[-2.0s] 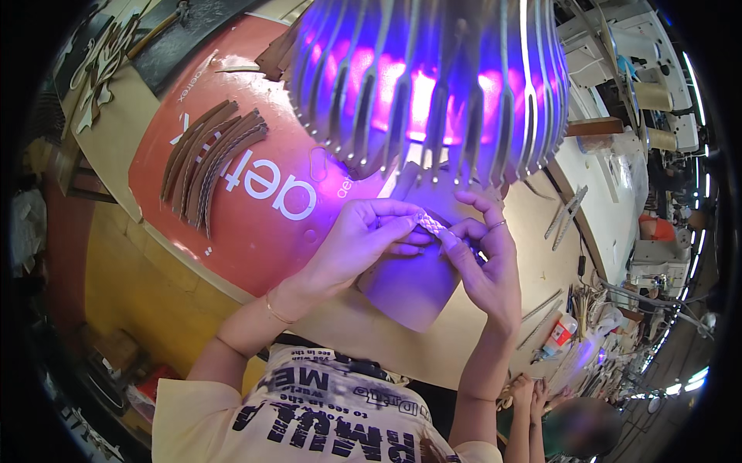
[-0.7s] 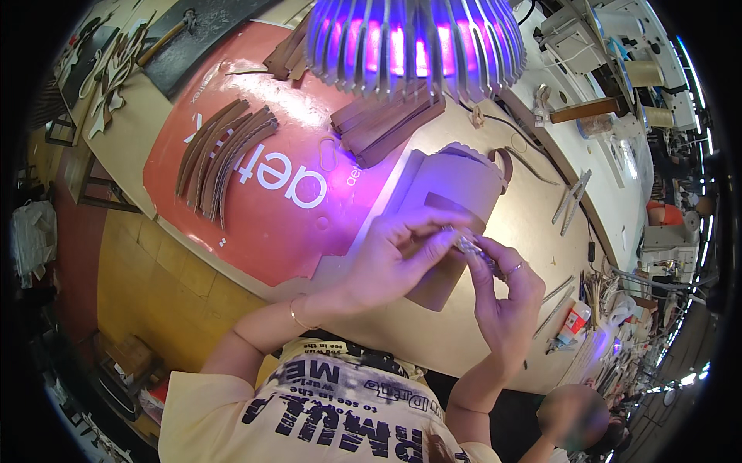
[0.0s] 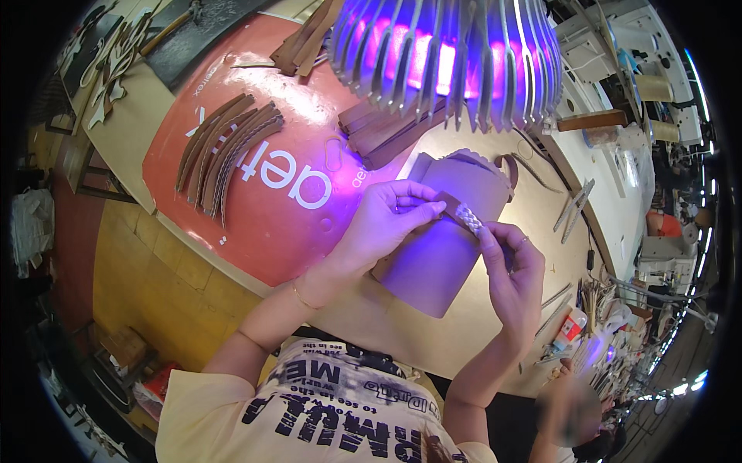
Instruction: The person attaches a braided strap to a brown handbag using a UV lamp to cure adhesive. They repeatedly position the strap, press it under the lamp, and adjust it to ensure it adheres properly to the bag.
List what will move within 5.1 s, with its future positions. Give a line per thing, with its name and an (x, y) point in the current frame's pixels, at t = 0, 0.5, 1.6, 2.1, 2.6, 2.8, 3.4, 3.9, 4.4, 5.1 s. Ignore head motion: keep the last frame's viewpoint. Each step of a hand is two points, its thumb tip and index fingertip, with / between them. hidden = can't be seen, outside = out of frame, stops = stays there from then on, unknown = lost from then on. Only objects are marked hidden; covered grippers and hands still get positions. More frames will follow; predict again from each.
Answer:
silver braided strap: (479, 229) (458, 217) (461, 216) (461, 217) (460, 216) (459, 212) (460, 214) (461, 214) (462, 214) (466, 227)
brown leather strip: (454, 210) (454, 218) (455, 217) (455, 218) (452, 215) (453, 213) (452, 214) (454, 216) (460, 222) (469, 231)
left hand: (436, 210)/(438, 200) (433, 206)/(442, 189) (429, 204)/(426, 174) (428, 206)/(422, 169) (427, 193)/(423, 168) (427, 188)/(421, 168) (432, 193)/(424, 186) (435, 195)/(428, 195) (432, 225)/(451, 199) (427, 228)/(445, 201)
right hand: (484, 231)/(479, 228) (458, 213)/(456, 217) (462, 213)/(458, 217) (461, 213)/(459, 218) (459, 213)/(459, 216) (464, 213)/(473, 207) (469, 213)/(490, 202) (470, 216)/(491, 204) (473, 213)/(489, 209) (479, 235)/(477, 247)

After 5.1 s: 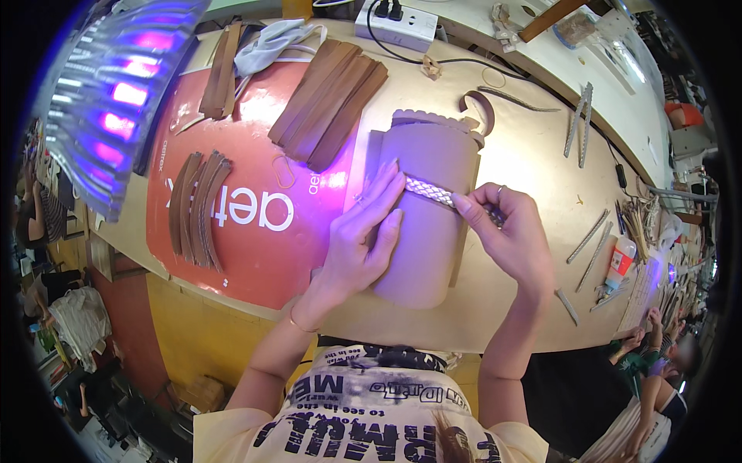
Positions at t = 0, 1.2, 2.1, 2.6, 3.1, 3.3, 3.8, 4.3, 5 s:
silver braided strap: (438, 194) (425, 199) (449, 205) (448, 205) (445, 208) (441, 209) (435, 210) stops
brown leather strip: (434, 200) (422, 208) (445, 213) (443, 212) (441, 214) (437, 216) (431, 216) (429, 219) (433, 223)
left hand: (394, 211)/(401, 175) (424, 273)/(423, 213) (431, 290)/(436, 217) (435, 291)/(440, 215) (432, 295)/(435, 217) (428, 297)/(436, 218) (423, 299)/(427, 218) (425, 302)/(423, 213) (431, 299)/(440, 210)
right hand: (455, 199)/(464, 210) (453, 201)/(464, 216) (473, 206)/(478, 224) (470, 205)/(475, 221) (476, 221)/(478, 231) (472, 226)/(473, 241) (457, 224)/(459, 239) (450, 222)/(451, 237) (457, 229)/(449, 240)

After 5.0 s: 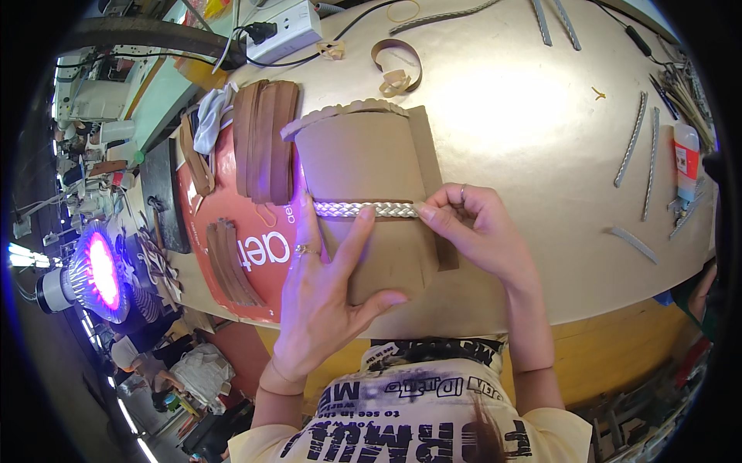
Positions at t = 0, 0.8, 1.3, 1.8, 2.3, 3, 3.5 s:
silver braided strap: (373, 210) (365, 207) (380, 189) (323, 268) (252, 252) (252, 267) (253, 280)
brown leather strip: (376, 218) (368, 216) (380, 202) (326, 278) (251, 256) (252, 271) (253, 283)
silver braided strap: (631, 139) (631, 139) (631, 139) (631, 139) (631, 139) (616, 129) (592, 162)
left hand: (406, 297)/(367, 204) (405, 295)/(358, 208) (400, 268)/(368, 197) (302, 276)/(318, 246) (257, 251)/(247, 238) (268, 236)/(246, 211) (377, 258)/(372, 222)
right hand: (420, 208)/(424, 221) (406, 209)/(438, 232) (428, 185)/(428, 192) (387, 312)/(402, 299) (424, 264)/(437, 247) (621, 106)/(636, 105) (589, 130)/(584, 128)

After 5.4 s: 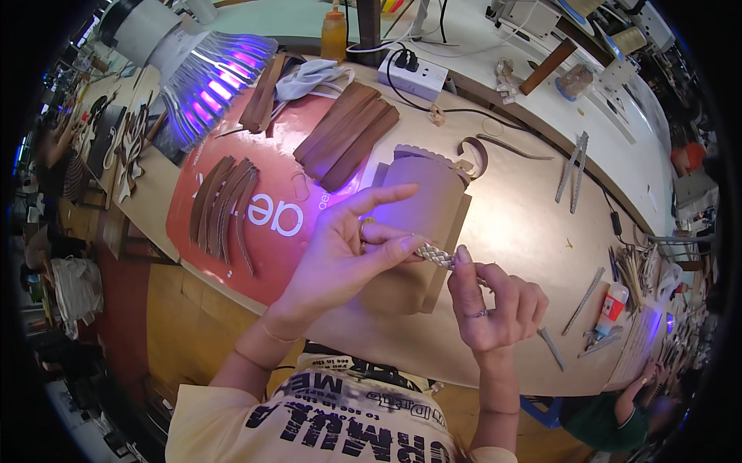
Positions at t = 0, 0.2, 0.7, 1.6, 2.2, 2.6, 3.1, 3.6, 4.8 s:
silver braided strap: (438, 256) (444, 262) (446, 231) (454, 234) (476, 265) (485, 281) (465, 282) (477, 292) (403, 201)
brown leather strip: hidden hidden hidden hidden hidden hidden (300, 211) (446, 242) (401, 188)
left hand: (410, 239)/(405, 184) (415, 242)/(419, 198) (384, 102)/(385, 90) (397, 117)/(396, 105) (387, 116)/(387, 107) (382, 116)/(383, 112) (317, 223)/(321, 209) (429, 213)/(427, 180) (379, 194)/(372, 164)
right hand: (469, 263)/(463, 243) (439, 269)/(454, 240) (445, 229)/(446, 230) (452, 231)/(451, 233) (462, 250)/(460, 248) (473, 258)/(468, 257) (456, 283)/(451, 276) (476, 289)/(466, 291) (401, 199)/(402, 206)

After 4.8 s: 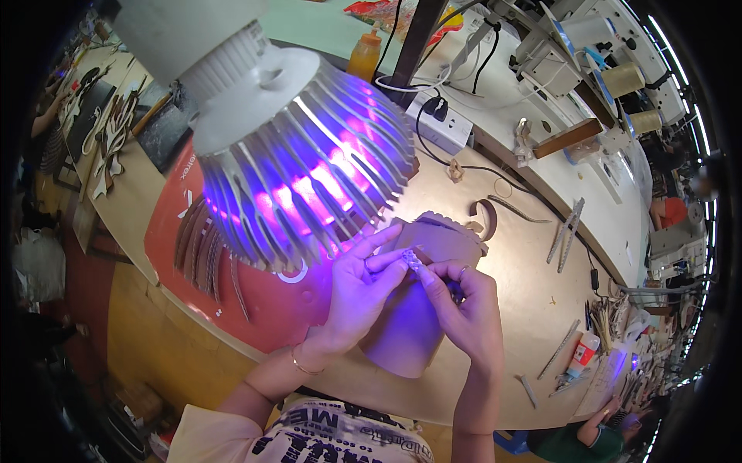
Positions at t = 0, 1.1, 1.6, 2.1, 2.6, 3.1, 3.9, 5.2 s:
silver braided strap: (427, 274) (457, 254) (472, 220) (456, 306) (482, 291) (422, 267) hidden hidden
brown leather strip: (424, 259) (438, 275) (438, 275) (438, 275) (449, 273) (424, 276) hidden hidden
left hand: (400, 262)/(393, 225) (376, 243)/(381, 216) (394, 264)/(390, 216) (430, 305)/(443, 274) (424, 269)/(421, 252) (403, 259)/(403, 232) (396, 257)/(397, 228) (399, 245)/(396, 235)
right hand: (425, 273)/(422, 277) (480, 228)/(496, 185) (514, 202)/(558, 184) (470, 316)/(487, 299) (480, 298)/(475, 293) (431, 272)/(428, 276) (429, 270)/(427, 279) (439, 263)/(457, 247)

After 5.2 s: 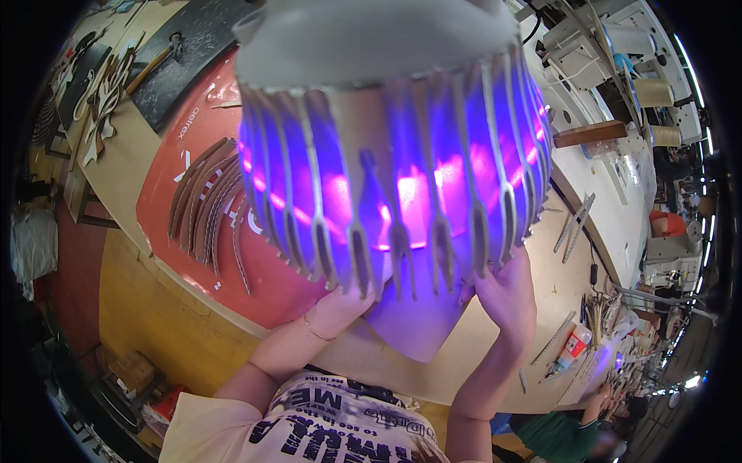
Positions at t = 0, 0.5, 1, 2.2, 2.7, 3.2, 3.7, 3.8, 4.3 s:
silver braided strap: hidden hidden (455, 244) (464, 256) (455, 253) (451, 256) (451, 259) (458, 261) (457, 264)
brown leather strip: hidden hidden (452, 249) (467, 264) (460, 262) (457, 266) (459, 269) (466, 270) (463, 273)
left hand: (417, 221)/(414, 210) (412, 234)/(406, 224) (418, 230)/(421, 216) (407, 253)/(433, 221) (400, 251)/(428, 218) (383, 248)/(404, 211) (391, 248)/(413, 211) (397, 253)/(421, 213) (437, 332)/(463, 282)
right hand: (462, 245)/(479, 229) (465, 245)/(485, 231) (465, 246)/(486, 232) (486, 264)/(479, 277) (474, 265)/(466, 278) (479, 271)/(465, 281) (477, 274)/(466, 281) (476, 275)/(467, 282) (471, 281)/(466, 295)

